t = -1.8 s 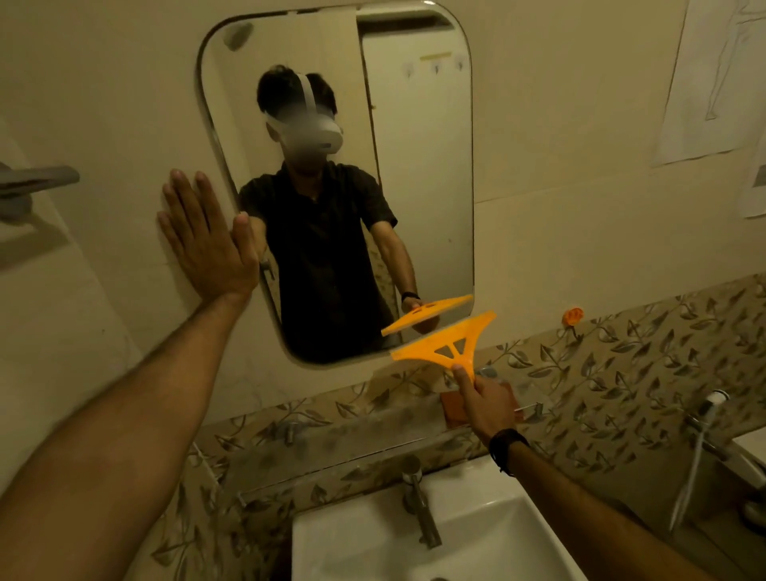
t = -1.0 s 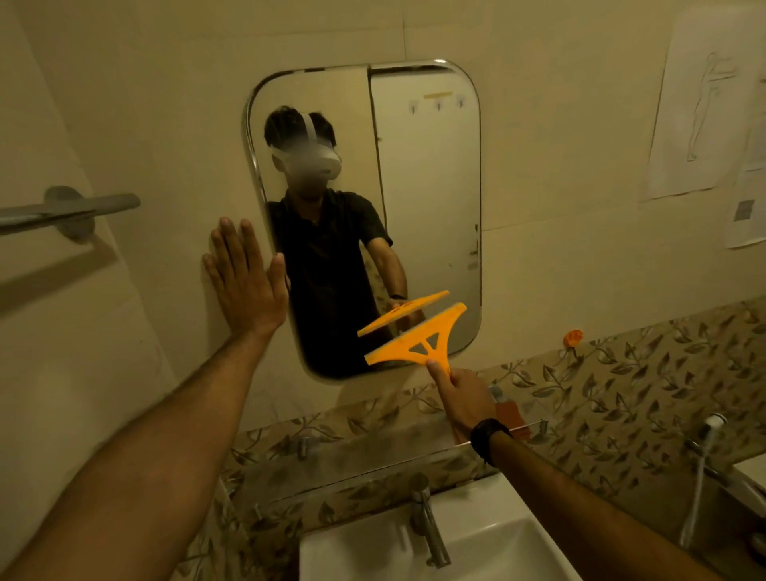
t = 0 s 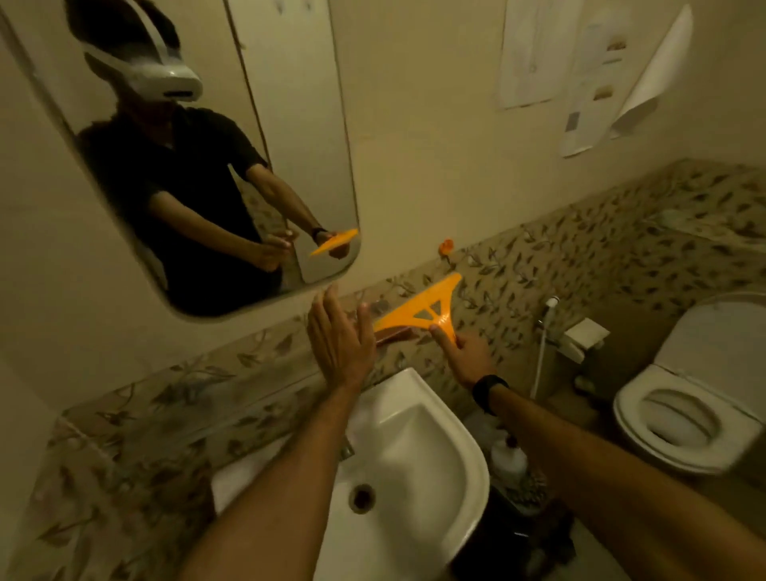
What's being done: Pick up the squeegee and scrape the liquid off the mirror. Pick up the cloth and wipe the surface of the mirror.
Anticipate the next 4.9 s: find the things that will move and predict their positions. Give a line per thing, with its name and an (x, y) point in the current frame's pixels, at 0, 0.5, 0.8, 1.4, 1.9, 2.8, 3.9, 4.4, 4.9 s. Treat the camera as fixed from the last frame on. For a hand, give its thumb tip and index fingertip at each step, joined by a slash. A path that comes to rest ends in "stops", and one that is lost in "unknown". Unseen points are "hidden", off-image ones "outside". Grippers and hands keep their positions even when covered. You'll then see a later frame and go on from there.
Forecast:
orange squeegee: (439, 317) (591, 417) (581, 427) (549, 397) (506, 424) (516, 436) (516, 436) hidden hidden
checkered cloth: (527, 490) (527, 490) (527, 490) (527, 490) (527, 490) (548, 481) (473, 310) (386, 260) (270, 33)
left hand: (358, 299)/(332, 284) (551, 453)/(526, 439) (560, 482)/(534, 465) (543, 476)/(527, 472) (536, 491)/(519, 495) (552, 487)/(548, 493) (442, 274)/(424, 275) (347, 179)/(345, 175) (180, 45)/(178, 35)
right hand: (431, 326)/(455, 353) (586, 421)/(621, 451) (583, 424)/(595, 451) (551, 404)/(554, 409) (514, 428)/(512, 430) (555, 465)/(544, 464) (501, 279)/(475, 282) unknown

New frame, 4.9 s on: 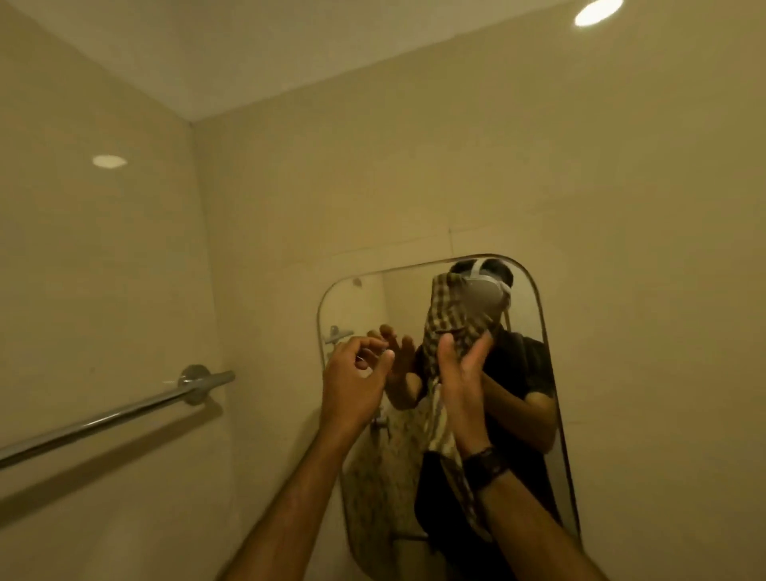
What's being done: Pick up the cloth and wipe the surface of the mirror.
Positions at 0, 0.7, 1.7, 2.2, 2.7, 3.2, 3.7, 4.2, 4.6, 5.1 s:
checkered cloth: (452, 341) (373, 356) (353, 325) (364, 393) (365, 442) (356, 409) (377, 522) (372, 528) (404, 521) (449, 539)
left hand: (388, 349)/(385, 347) (301, 343)/(289, 314) (301, 353)/(289, 327) (302, 367)/(284, 336) (299, 384)/(282, 355) (296, 385)/(281, 357) (297, 387)/(279, 357) (297, 395)/(280, 365) (301, 395)/(278, 367) (321, 419)/(296, 391)
right hand: (488, 330)/(521, 304) (341, 357)/(333, 317) (323, 316)/(325, 276) (333, 383)/(329, 341) (344, 444)/(340, 400) (336, 406)/(338, 364) (360, 545)/(345, 494) (358, 546)/(340, 504) (393, 543)/(375, 493) (440, 555)/(417, 510)

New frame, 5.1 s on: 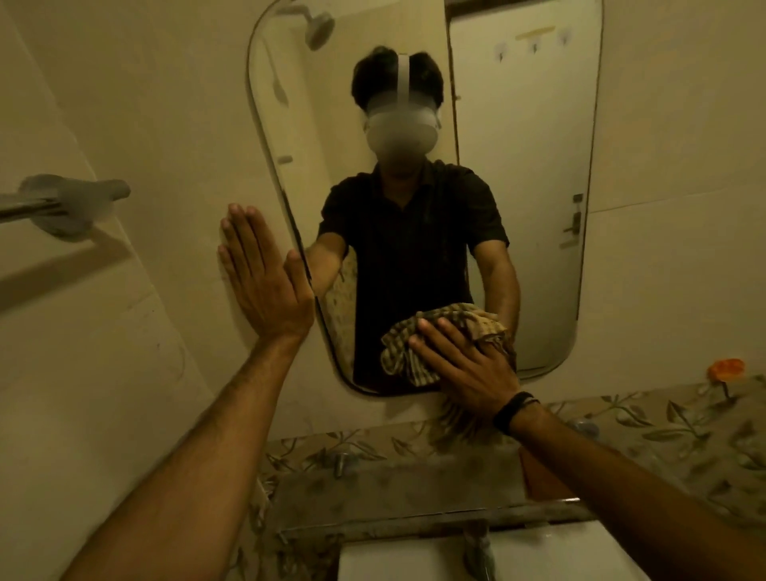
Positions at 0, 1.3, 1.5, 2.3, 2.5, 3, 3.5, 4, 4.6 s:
checkered cloth: (448, 350) (492, 306) (414, 318) (418, 286) (402, 189) (389, 213) (455, 61) (436, 84) (541, 232)
left hand: (282, 248)/(238, 212) (284, 255)/(240, 222) (283, 256)/(242, 222) (276, 223)/(240, 180) (263, 186)/(225, 146) (257, 139)/(222, 93) (257, 144)/(219, 95) (341, 124)/(295, 63) (359, 133)/(319, 80)
right hand: (434, 365)/(412, 330) (459, 309)/(459, 262) (392, 332)/(367, 296) (390, 304)/(364, 265) (361, 188)/(339, 126) (335, 224)/(304, 167) (403, 26)/outside (382, 78)/outside (491, 234)/(491, 174)

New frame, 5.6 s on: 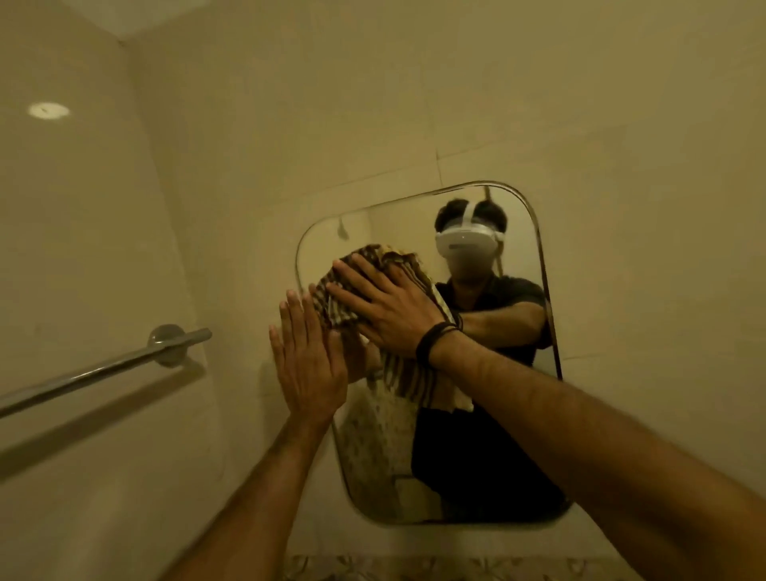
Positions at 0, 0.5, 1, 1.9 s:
checkered cloth: (393, 314) (475, 272) (511, 423) outside
left hand: (329, 330)/(301, 298) (385, 328)/(362, 289) (405, 380)/(378, 338) outside
right hand: (354, 320)/(334, 278) (439, 253)/(448, 205) (482, 415)/(469, 375) outside

